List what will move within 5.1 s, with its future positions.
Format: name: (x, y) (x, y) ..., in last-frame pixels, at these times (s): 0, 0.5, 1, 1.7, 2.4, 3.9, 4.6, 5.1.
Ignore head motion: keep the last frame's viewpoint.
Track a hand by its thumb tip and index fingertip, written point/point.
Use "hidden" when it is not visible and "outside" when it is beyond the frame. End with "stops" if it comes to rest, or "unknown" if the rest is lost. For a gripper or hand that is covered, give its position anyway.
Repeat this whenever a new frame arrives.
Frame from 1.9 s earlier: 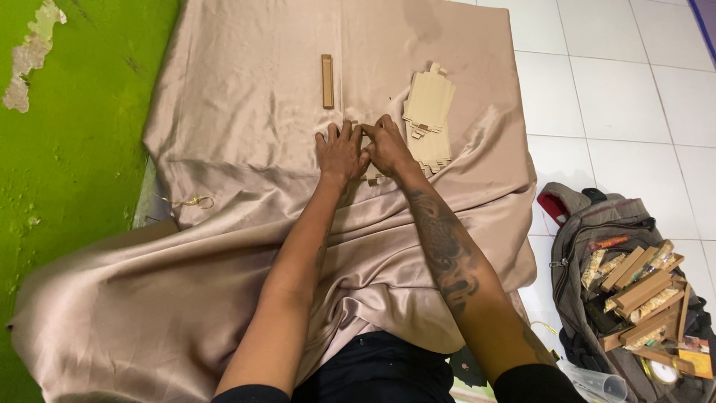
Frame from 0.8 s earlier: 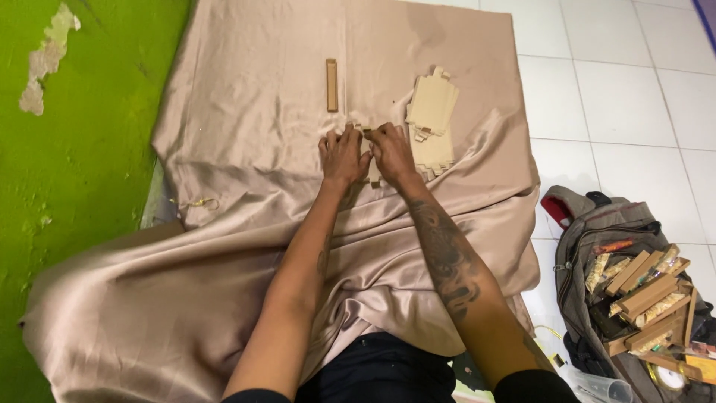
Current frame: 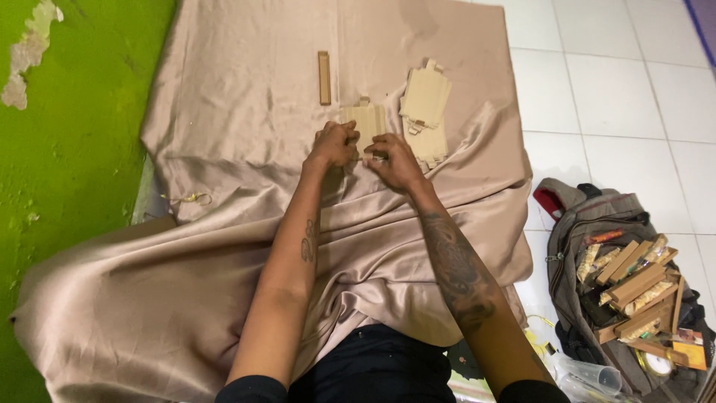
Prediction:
cardboard box blank: (364, 131) (361, 130) (359, 130) (361, 133) (362, 132) (360, 131) (362, 146) (363, 149)
left hand: (355, 145)/(361, 138) (360, 160)/(359, 135) (361, 155)/(357, 136) (357, 153)/(354, 136) (354, 152)/(355, 135) (366, 161)/(362, 134) (350, 140)/(350, 126) (348, 137)/(353, 127)
right hand: (369, 166)/(367, 152) (367, 152)/(366, 155) (367, 155)/(364, 151) (369, 172)/(363, 163) (362, 182)/(360, 163) (371, 154)/(387, 124) (374, 142)/(367, 148) (373, 144)/(371, 145)

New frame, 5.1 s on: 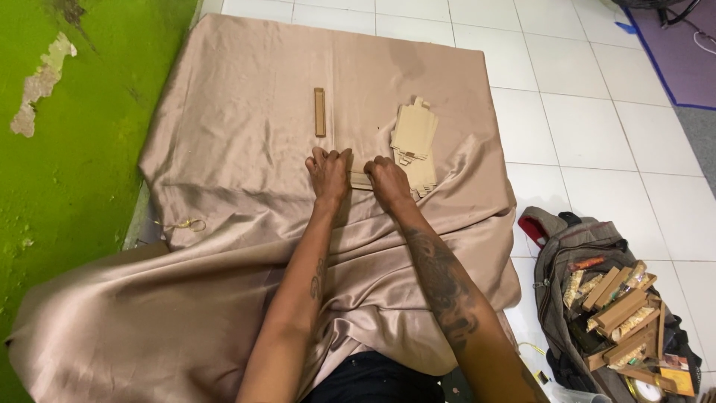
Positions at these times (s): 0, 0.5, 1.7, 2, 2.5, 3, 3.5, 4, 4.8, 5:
left hand: (345, 167)/(350, 158) (346, 167)/(347, 167) (356, 195)/(352, 173) (352, 195)/(351, 173) (358, 212)/(347, 170) (361, 214)/(351, 173) (365, 212)/(353, 175) (353, 196)/(350, 171) (341, 179)/(342, 175) (340, 180)/(340, 180)
right hand: (369, 173)/(367, 174) (370, 165)/(368, 166) (356, 189)/(360, 170) (357, 190)/(360, 171) (363, 183)/(348, 178) (367, 163)/(363, 168) (366, 170)/(366, 176) (368, 191)/(364, 179) (375, 176)/(375, 178) (372, 182)/(373, 183)

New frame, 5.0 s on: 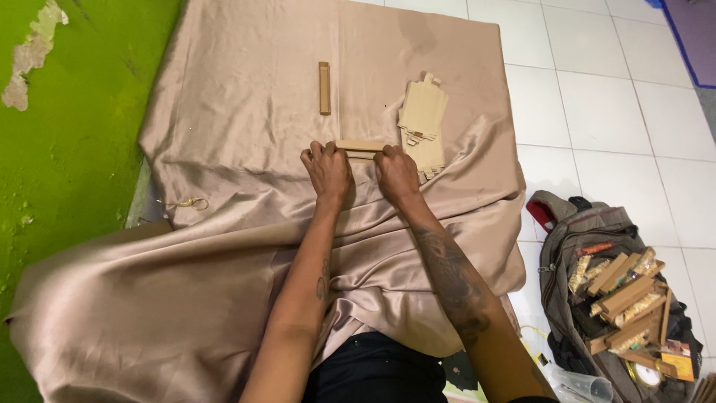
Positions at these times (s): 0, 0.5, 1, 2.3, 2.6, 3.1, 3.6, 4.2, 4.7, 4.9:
left hand: (343, 161)/(343, 161) (356, 172)/(349, 155) (369, 197)/(355, 156) (348, 163)/(349, 155) (346, 159)/(348, 154) stops
right hand: (377, 163)/(378, 165) (374, 170)/(364, 158) (371, 168)/(362, 156) (373, 163)/(370, 161) (373, 159)/(371, 158) (372, 158)/(372, 161) (371, 164)/(367, 161) (370, 158)/(366, 148) (375, 156)/(370, 159) (376, 155)/(371, 159)

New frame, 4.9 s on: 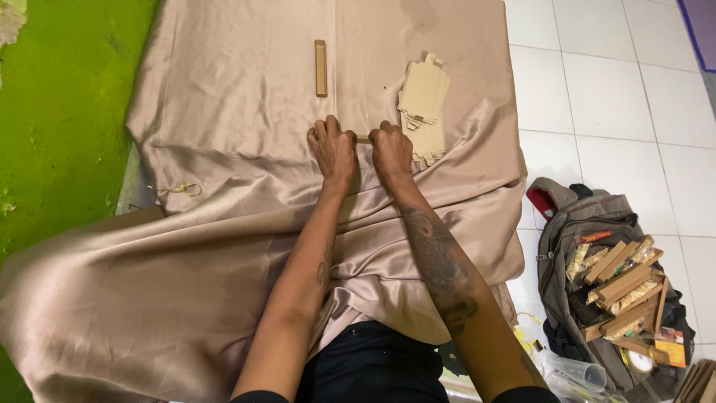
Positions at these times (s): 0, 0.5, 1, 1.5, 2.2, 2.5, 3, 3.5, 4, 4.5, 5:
cardboard box blank: (362, 139) (363, 139) (361, 140) (369, 140) (358, 156) (359, 155) (362, 160) (360, 159) (362, 167) stops
left hand: (350, 140)/(350, 141) (346, 140)/(353, 140) (347, 142)/(352, 139) (359, 146)/(361, 138) (360, 148)/(348, 150) (357, 149)/(350, 138) (364, 152)/(355, 127) (355, 147)/(351, 132) (358, 150)/(357, 127) (360, 149)/(356, 133) (358, 151)/(356, 133)
right hand: (378, 138)/(373, 143) (374, 138)/(371, 140) (360, 140)/(362, 124) (407, 195)/(419, 179) (378, 188)/(405, 199) (374, 144)/(390, 145) (364, 142)/(364, 128) (362, 141)/(366, 123) (362, 140)/(353, 136) (362, 140)/(360, 125) (359, 141)/(361, 132)

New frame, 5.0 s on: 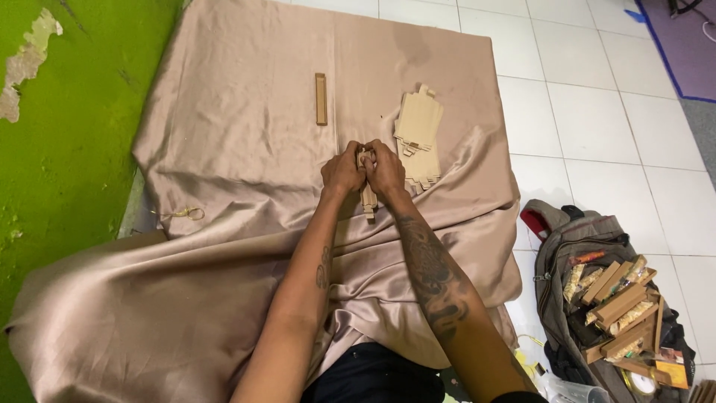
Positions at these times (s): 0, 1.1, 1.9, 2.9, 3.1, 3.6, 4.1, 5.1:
right hand: (364, 159)/(365, 150) (363, 159)/(364, 151) (363, 157)/(364, 152) (370, 155)/(368, 146) (370, 152)/(368, 142) (370, 145)/(372, 144) (370, 141)/(366, 138) (373, 150)/(371, 148)

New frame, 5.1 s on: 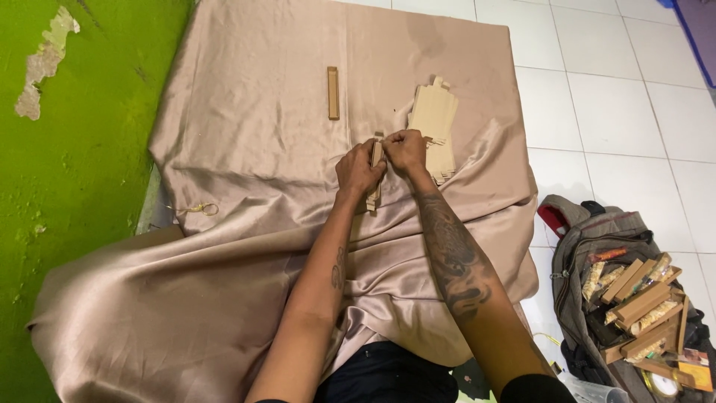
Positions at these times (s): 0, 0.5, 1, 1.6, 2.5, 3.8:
cardboard box blank: (375, 174) (376, 174) (375, 175) (375, 175) (380, 171) (383, 149)
left hand: (383, 162)/(376, 141) (384, 163)/(375, 144) (384, 160)/(375, 142) (383, 159)/(373, 142) (380, 156)/(368, 137) (388, 171)/(381, 173)
right hand: (384, 144)/(382, 142) (378, 141)/(378, 132) (382, 141)/(376, 143) (380, 136)/(378, 136) (375, 183)/(384, 164) (384, 154)/(385, 146)

